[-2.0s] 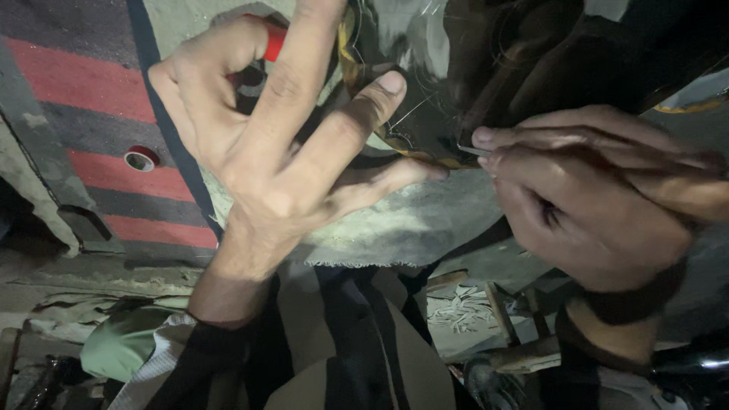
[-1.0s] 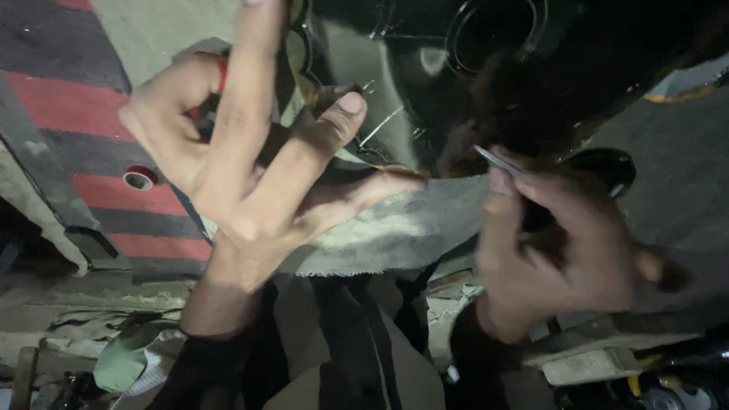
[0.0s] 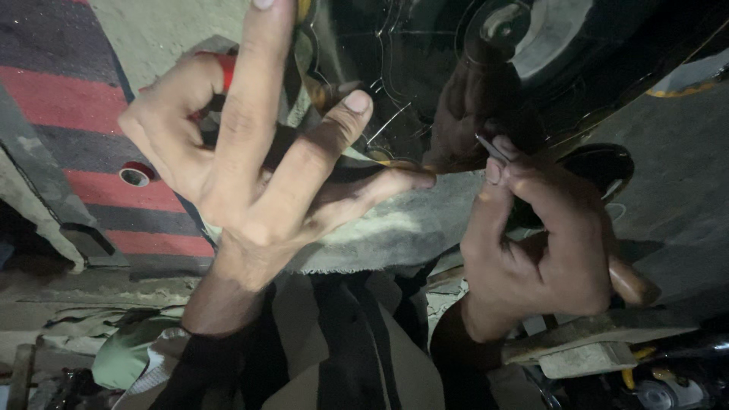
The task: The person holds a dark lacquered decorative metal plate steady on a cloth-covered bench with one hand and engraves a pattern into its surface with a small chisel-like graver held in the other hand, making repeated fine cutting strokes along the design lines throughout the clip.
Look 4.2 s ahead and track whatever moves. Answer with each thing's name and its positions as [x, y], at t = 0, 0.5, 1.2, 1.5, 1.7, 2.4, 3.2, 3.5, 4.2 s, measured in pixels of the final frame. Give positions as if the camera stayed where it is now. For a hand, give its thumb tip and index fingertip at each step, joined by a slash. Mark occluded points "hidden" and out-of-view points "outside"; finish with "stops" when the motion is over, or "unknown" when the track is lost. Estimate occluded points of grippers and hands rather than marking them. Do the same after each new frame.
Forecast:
wooden-handled graver: [562, 219] [554, 223] [543, 223] [538, 227] [528, 230] [582, 218] [565, 229] [553, 231] [611, 194]
left hand: [419, 174]/[357, 94] [414, 179]/[353, 91] [421, 173]/[349, 93] [421, 174]/[352, 93] [425, 169]/[347, 92] [423, 168]/[343, 94] [415, 173]/[351, 90] [413, 173]/[350, 90] [394, 190]/[343, 90]
right hand: [502, 154]/[521, 164] [485, 163]/[503, 165] [487, 171]/[507, 174] [483, 175]/[499, 177] [471, 181]/[487, 180] [523, 165]/[544, 170] [506, 172]/[524, 173] [510, 176]/[525, 180] [519, 205]/[513, 186]

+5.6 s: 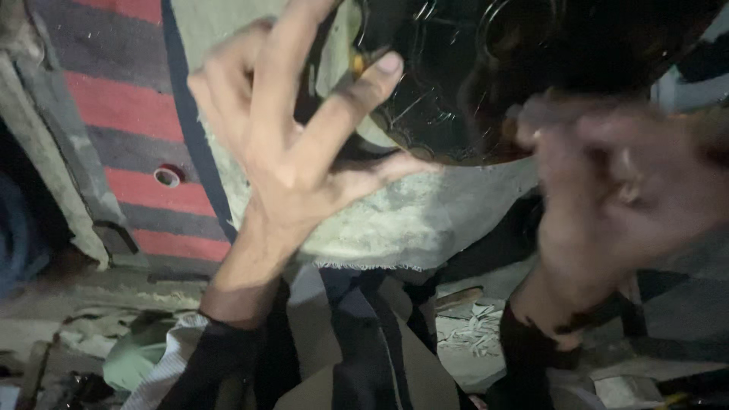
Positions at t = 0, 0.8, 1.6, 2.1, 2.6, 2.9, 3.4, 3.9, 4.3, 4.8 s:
black lacquered scalloped plate: [524, 28] [520, 20] [518, 22] [519, 22] [521, 18] [517, 31] [519, 24] [515, 25] [517, 14] [504, 23]
wooden-handled graver: [621, 148] [541, 187] [551, 186] [625, 184] [716, 71] [580, 216] [559, 215] [561, 220] [570, 208] [725, 70]
left hand: [446, 167]/[377, 65] [426, 164]/[390, 63] [425, 159]/[386, 64] [424, 154]/[385, 75] [441, 154]/[407, 114] [441, 162]/[405, 133] [434, 144]/[387, 146] [437, 150]/[389, 147] [440, 181]/[373, 175] [404, 188]/[394, 54]
right hand: [558, 129]/[585, 120] [473, 145]/[487, 151] [463, 167]/[477, 161] [558, 147]/[586, 135] [665, 104]/[693, 89] [520, 169]/[544, 172] [503, 159]/[522, 161] [498, 168]/[512, 166] [506, 165]/[525, 163] [671, 68]/[678, 58]

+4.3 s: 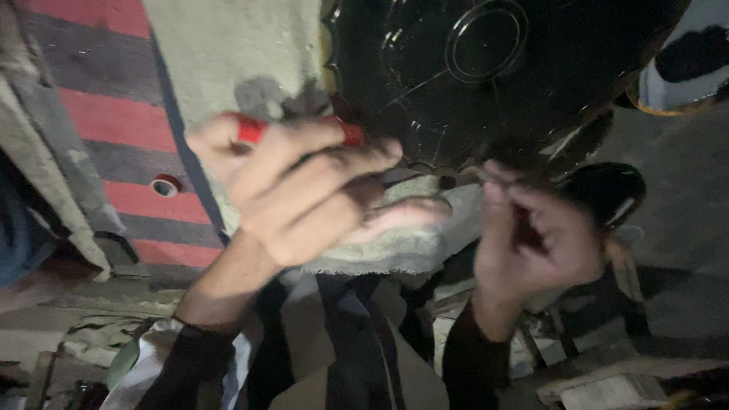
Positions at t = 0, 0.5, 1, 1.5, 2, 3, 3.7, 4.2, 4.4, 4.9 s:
black lacquered scalloped plate: [486, 40] [473, 50] [471, 49] [471, 49] [470, 46] [475, 49] stops
wooden-handled graver: [550, 214] [688, 83] [613, 144] [542, 202] [535, 199] [535, 213] [522, 173] [524, 168] [528, 166] [534, 159]
left hand: [423, 193]/[360, 189] [389, 200]/[374, 79] [376, 178]/[358, 120] [407, 183]/[375, 85] [416, 179]/[376, 80] [421, 183]/[379, 83] [424, 181]/[378, 82] [420, 184]/[376, 83] [417, 181]/[377, 87] [412, 177]/[373, 92]
right hand: [490, 173]/[507, 172] [639, 81]/[646, 71] [654, 84]/[692, 63] [480, 161]/[495, 165] [473, 151]/[481, 152] [470, 172]/[473, 175] [441, 151]/[455, 149] [436, 155]/[448, 156] [439, 160]/[452, 155] [442, 159]/[449, 152]

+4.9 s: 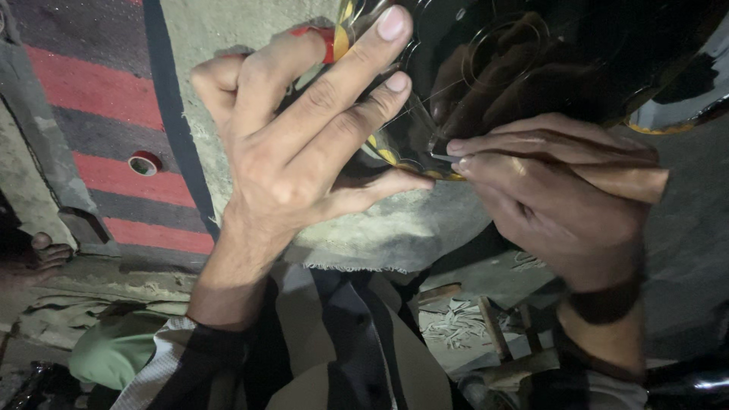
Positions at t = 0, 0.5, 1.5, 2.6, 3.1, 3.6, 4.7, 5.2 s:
wooden-handled graver: [552, 172] [558, 171] [559, 224] [554, 231] [545, 236] [532, 237] [594, 199] [571, 211]
left hand: [422, 179]/[388, 86] [420, 179]/[383, 88] [418, 187]/[385, 90] [422, 190]/[387, 89] [418, 188]/[383, 91] [415, 187]/[381, 89] [332, 185]/[331, 85] [392, 189]/[372, 96]
right hand: [455, 163]/[464, 157] [459, 181]/[470, 168] [517, 176]/[536, 180] [509, 181]/[524, 187] [498, 188]/[511, 189] [488, 190]/[499, 192] [555, 169]/[586, 173] [501, 177]/[518, 179]

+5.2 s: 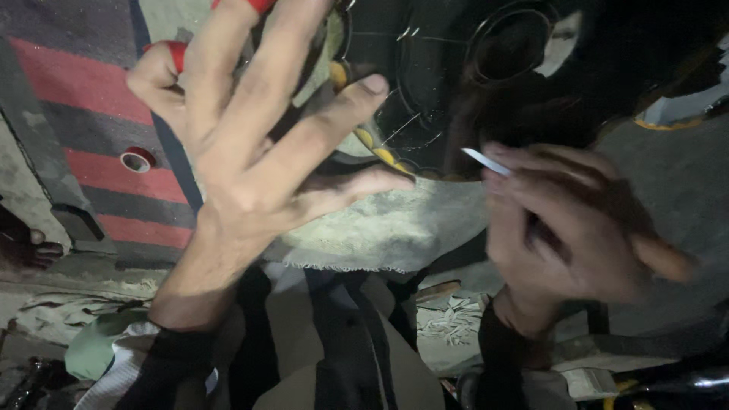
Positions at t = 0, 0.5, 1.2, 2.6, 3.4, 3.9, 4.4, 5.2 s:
wooden-handled graver: [575, 210] [548, 194] [581, 189] [565, 225] [548, 236] [577, 233] [580, 223] [570, 236]
left hand: [385, 187]/[363, 87] [382, 185]/[365, 78] [338, 115]/[300, 31] [369, 157]/[343, 99] [350, 173]/[334, 92] [386, 170]/[361, 83] [394, 165]/[362, 99] [337, 99]/[331, 105]
right hand: [502, 174]/[519, 176] [469, 147]/[482, 155] [471, 174]/[484, 170] [521, 172]/[541, 178] [504, 177]/[517, 182] [521, 180]/[538, 182] [530, 164]/[548, 169] [518, 172]/[533, 173]

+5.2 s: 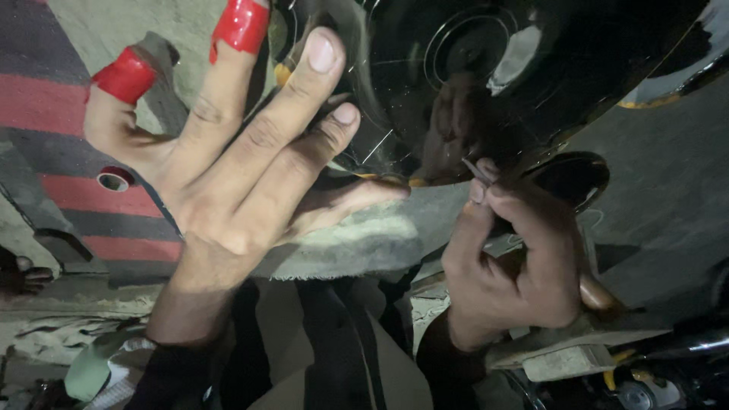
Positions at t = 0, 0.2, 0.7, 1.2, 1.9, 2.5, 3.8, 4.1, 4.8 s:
wooden-handled graver: [539, 236] [546, 233] [535, 241] [515, 246] [547, 195] [547, 199] [556, 183] [564, 177] [555, 217]
left hand: [297, 120]/[293, 124] [315, 136]/[300, 128] [314, 105]/[304, 100] [323, 63]/[327, 69] [366, 188]/[339, 93] [337, 129]/[310, 72] [353, 153]/[321, 89] [348, 180]/[325, 95] [349, 142]/[328, 104]
right hand: [486, 175]/[500, 176] [491, 181]/[511, 184] [477, 194]/[495, 195] [464, 197]/[479, 197] [462, 157]/[477, 165] [445, 163]/[452, 161] [465, 182]/[470, 170] [469, 186]/[480, 179] [508, 165]/[525, 170]

